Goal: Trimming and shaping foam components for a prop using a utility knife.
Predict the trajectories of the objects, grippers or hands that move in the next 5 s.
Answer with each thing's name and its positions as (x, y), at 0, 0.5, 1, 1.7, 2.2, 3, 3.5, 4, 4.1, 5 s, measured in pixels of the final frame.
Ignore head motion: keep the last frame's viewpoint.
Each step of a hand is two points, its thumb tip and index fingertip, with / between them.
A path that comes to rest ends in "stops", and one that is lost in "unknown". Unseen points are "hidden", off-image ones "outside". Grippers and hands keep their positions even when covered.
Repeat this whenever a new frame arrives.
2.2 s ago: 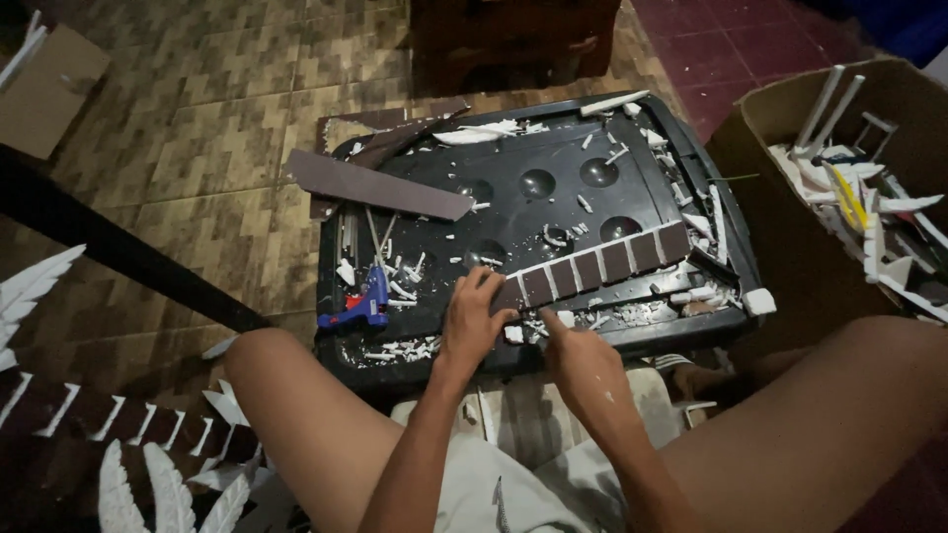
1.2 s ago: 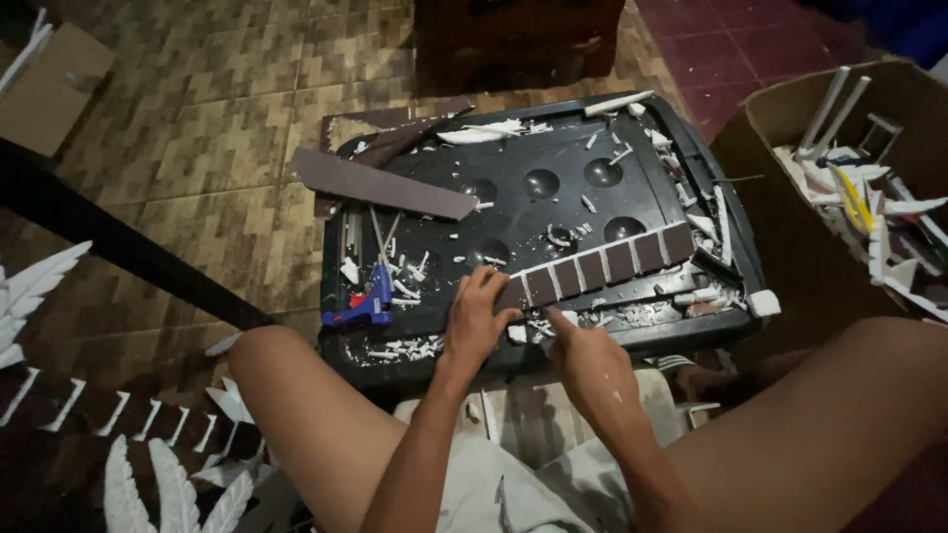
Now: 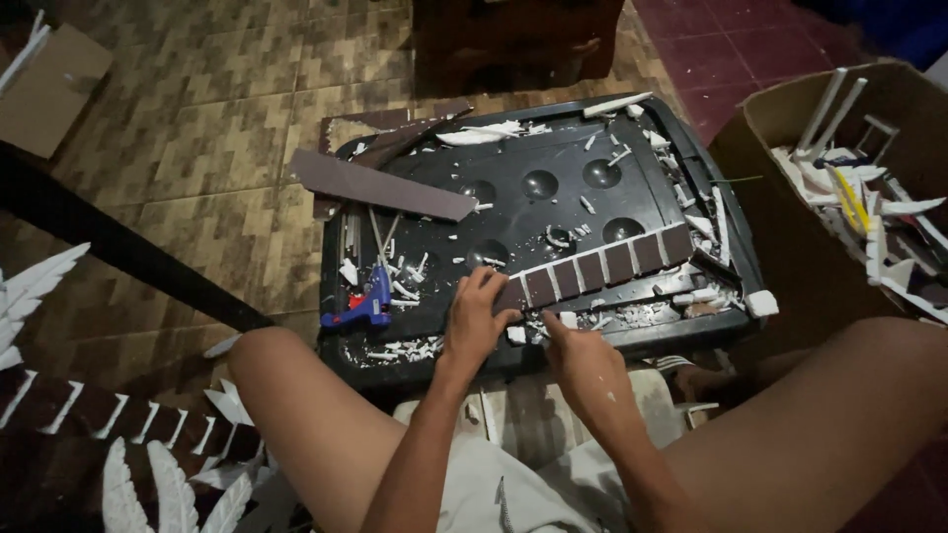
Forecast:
brown foam strip with white ribs: (590, 271) (589, 271) (589, 270) (589, 270) (589, 273) (590, 271) (591, 271) (591, 272) (589, 268) (712, 267)
blue utility knife: (539, 326) (540, 326) (542, 330) (543, 331) (540, 328) hidden hidden hidden hidden (700, 337)
left hand: (519, 318)/(508, 288) (515, 314)/(507, 287) (517, 315)/(507, 288) (516, 314)/(507, 286) (517, 316)/(508, 286) (515, 316)/(509, 286) (517, 315)/(509, 286) (517, 315)/(508, 282) (519, 314)/(508, 281) (566, 383)/(523, 309)
right hand: (556, 349)/(544, 320) (557, 349)/(546, 320) (560, 353)/(545, 324) (557, 355)/(545, 325) (554, 351)/(546, 316) (548, 345)/(538, 295) (546, 342)/(539, 301) (544, 342)/(536, 303) (547, 339)/(540, 299) (737, 310)/(730, 297)

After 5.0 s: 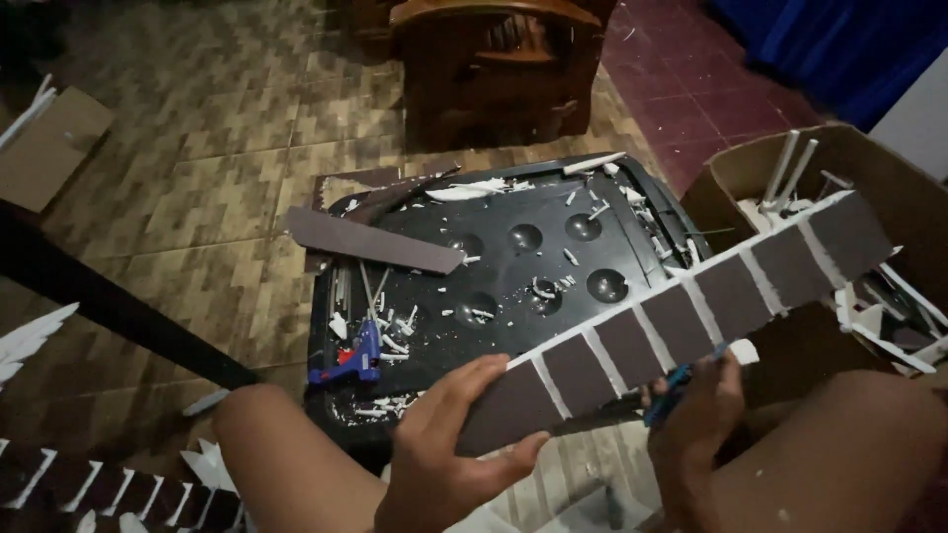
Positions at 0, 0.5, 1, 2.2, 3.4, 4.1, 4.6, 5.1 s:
brown foam strip with white ribs: (675, 323) (577, 311) (586, 317) (414, 292) (542, 309) (567, 318) (570, 324) (570, 325)
blue utility knife: (674, 388) (612, 359) (607, 368) (569, 345) (535, 357) (509, 363) stops
left hand: (542, 440)/(499, 369) (518, 408)/(504, 352) (505, 400)/(501, 360) (476, 353)/(479, 351) (485, 362)/(478, 347) (493, 364)/(481, 335) stops
right hand: (705, 362)/(698, 349) (597, 345)/(607, 335) (588, 350)/(592, 347) (534, 364)/(552, 364) (541, 365)/(532, 400) (507, 378)/(516, 372) (507, 378)/(511, 373) (502, 378)/(507, 363)

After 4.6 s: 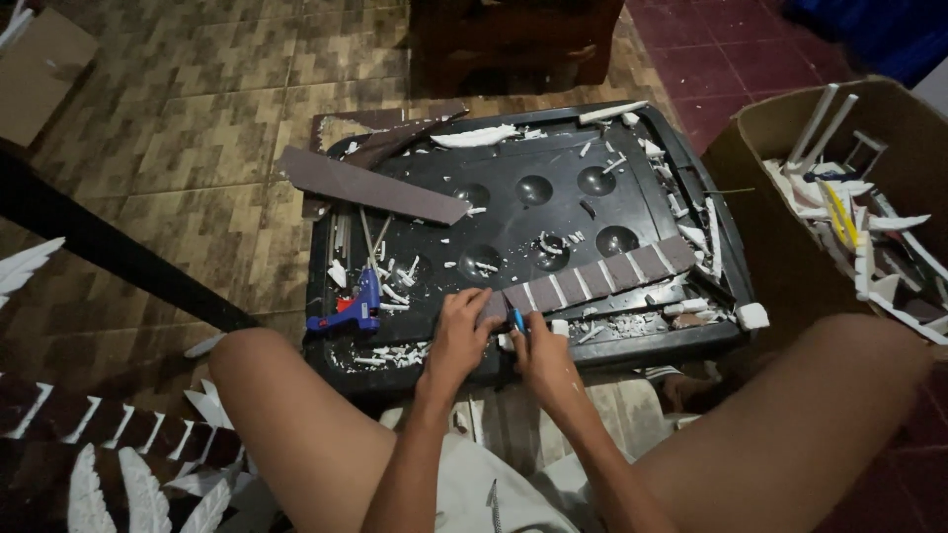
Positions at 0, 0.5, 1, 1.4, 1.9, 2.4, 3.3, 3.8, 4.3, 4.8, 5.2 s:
blue utility knife: (517, 318) (514, 317) (513, 319) (514, 316) (517, 310) (516, 309) (517, 300) (519, 306) (522, 318) (527, 329) (531, 339)
right hand: (515, 335)/(519, 330) (511, 335)/(516, 319) (511, 340)/(512, 321) (515, 335)/(516, 316) (518, 326)/(517, 308) (522, 325)/(519, 311) (518, 320)/(515, 298) (523, 328)/(517, 305) (525, 341)/(520, 320) (528, 353)/(525, 331) (531, 360)/(525, 337)

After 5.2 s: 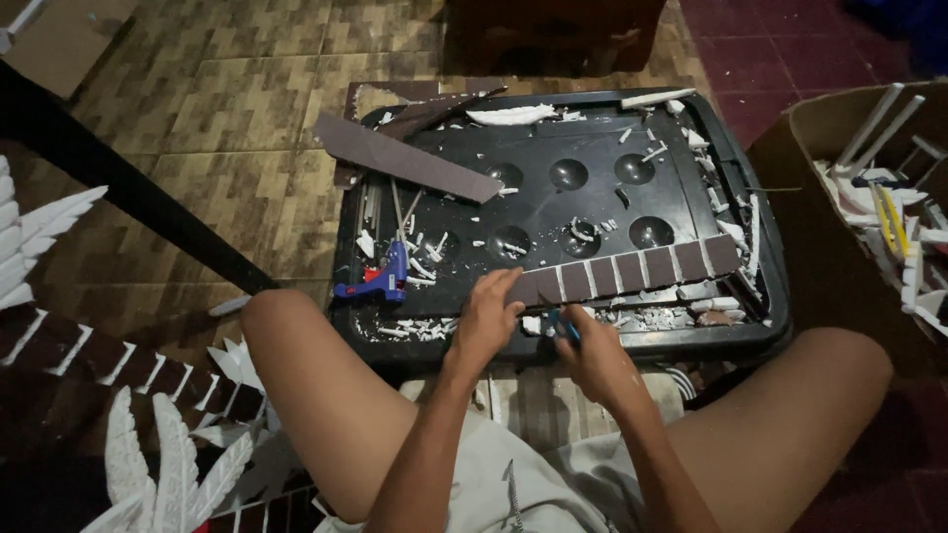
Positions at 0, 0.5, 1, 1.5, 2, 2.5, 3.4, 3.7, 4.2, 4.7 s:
blue utility knife: (561, 323) (564, 332) (560, 292) (554, 295) (548, 302) (552, 320) (562, 318) (559, 320) (554, 320) (554, 327)
right hand: (560, 344)/(555, 320) (564, 354)/(560, 329) (556, 307)/(558, 283) (550, 311)/(548, 289) (547, 323)/(550, 300) (552, 347)/(551, 322) (561, 339)/(561, 312) (559, 342)/(558, 314) (556, 342)/(556, 322) (553, 358)/(555, 334)

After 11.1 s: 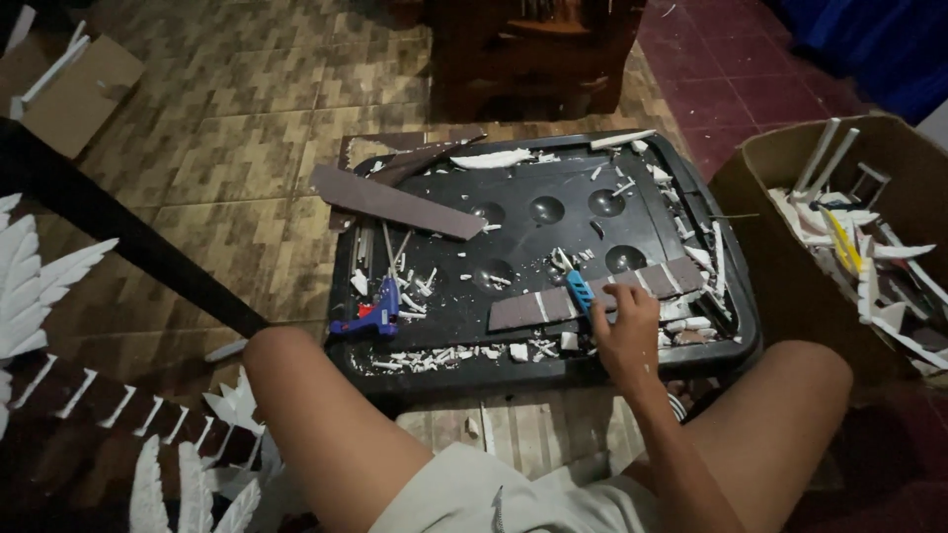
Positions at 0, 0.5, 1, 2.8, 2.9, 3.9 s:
blue utility knife: (579, 289) (579, 289) (579, 289) (583, 292) (581, 291) (570, 268)
black smartphone: hidden (27, 395) outside hidden (63, 368) (38, 360)
right hand: (594, 305)/(603, 290) (594, 308)/(604, 293) (590, 310)/(600, 295) (585, 310)/(595, 292) (569, 307)/(584, 280) (545, 307)/(566, 268)

